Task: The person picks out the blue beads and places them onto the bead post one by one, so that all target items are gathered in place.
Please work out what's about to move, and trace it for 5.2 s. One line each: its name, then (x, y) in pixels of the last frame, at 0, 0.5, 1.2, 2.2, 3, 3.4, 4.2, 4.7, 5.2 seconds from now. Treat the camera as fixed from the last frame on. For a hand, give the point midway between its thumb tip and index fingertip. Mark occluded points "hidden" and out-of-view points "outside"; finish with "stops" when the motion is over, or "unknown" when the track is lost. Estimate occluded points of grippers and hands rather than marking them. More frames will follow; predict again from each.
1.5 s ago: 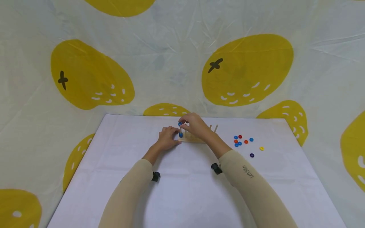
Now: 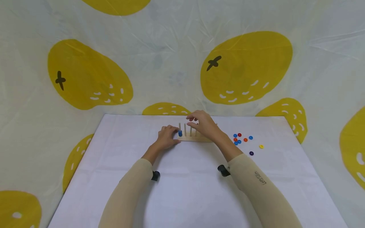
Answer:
blue bead: (239, 142) (239, 142) (239, 142) (239, 142) (240, 141) (239, 137) (224, 126) (208, 121) (192, 121)
right hand: (190, 122) (209, 121) (240, 133) (243, 142) (244, 143) (243, 139) (228, 127) (211, 122) (195, 122)

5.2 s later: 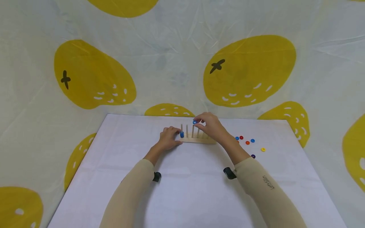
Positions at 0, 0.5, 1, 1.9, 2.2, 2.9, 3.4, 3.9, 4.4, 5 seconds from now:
blue bead: (194, 122) (186, 123) (182, 124) (182, 126) (182, 133) stops
right hand: (198, 124) (189, 124) (184, 125) (185, 126) (185, 125) (200, 123) (219, 128) (239, 139) (244, 145) (241, 147)

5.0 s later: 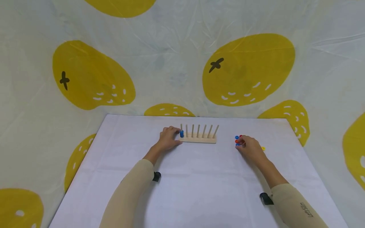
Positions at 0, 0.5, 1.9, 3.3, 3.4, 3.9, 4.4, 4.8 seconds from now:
blue bead: (237, 146) (238, 145) (210, 121) (181, 123) (182, 123) (181, 125) (182, 131) (182, 131)
right hand: (241, 146) (241, 146) (213, 123) (184, 124) stops

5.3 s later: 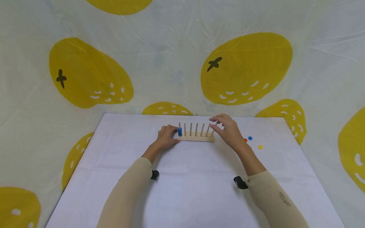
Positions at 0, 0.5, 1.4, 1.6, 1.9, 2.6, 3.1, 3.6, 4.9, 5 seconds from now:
blue bead: (250, 138) (250, 138) (250, 138) (251, 138) (250, 139) (252, 137) (246, 130) (233, 124) (185, 119) (183, 120)
right hand: (214, 124) (240, 128) (255, 137) (254, 138) (253, 140) (255, 138) (248, 132) (235, 125) (188, 120) (186, 121)

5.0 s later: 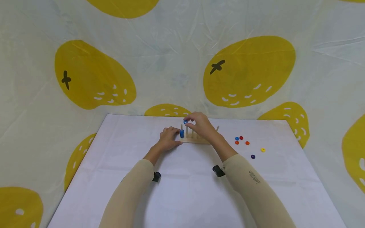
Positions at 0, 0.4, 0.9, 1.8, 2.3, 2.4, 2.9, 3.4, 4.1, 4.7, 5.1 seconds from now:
blue bead: (185, 122) (182, 123) (181, 125) (182, 130) stops
right hand: (188, 123) (184, 125) (184, 125) (195, 122) (217, 124) (221, 125) (237, 131) (241, 137) (241, 140) (240, 139) (239, 134)

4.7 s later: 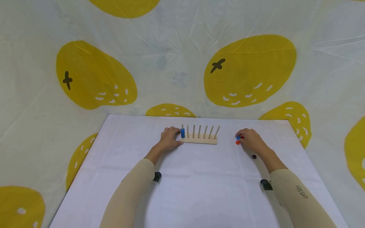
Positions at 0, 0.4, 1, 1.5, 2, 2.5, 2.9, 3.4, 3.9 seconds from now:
blue bead: (238, 137) (237, 133) (227, 125) (211, 121) (191, 123) (185, 123) (183, 123) (182, 128) (182, 128)
right hand: (241, 139) (240, 134) (231, 127) (214, 123) (194, 125) (187, 125) (185, 125) (186, 124) (192, 120)

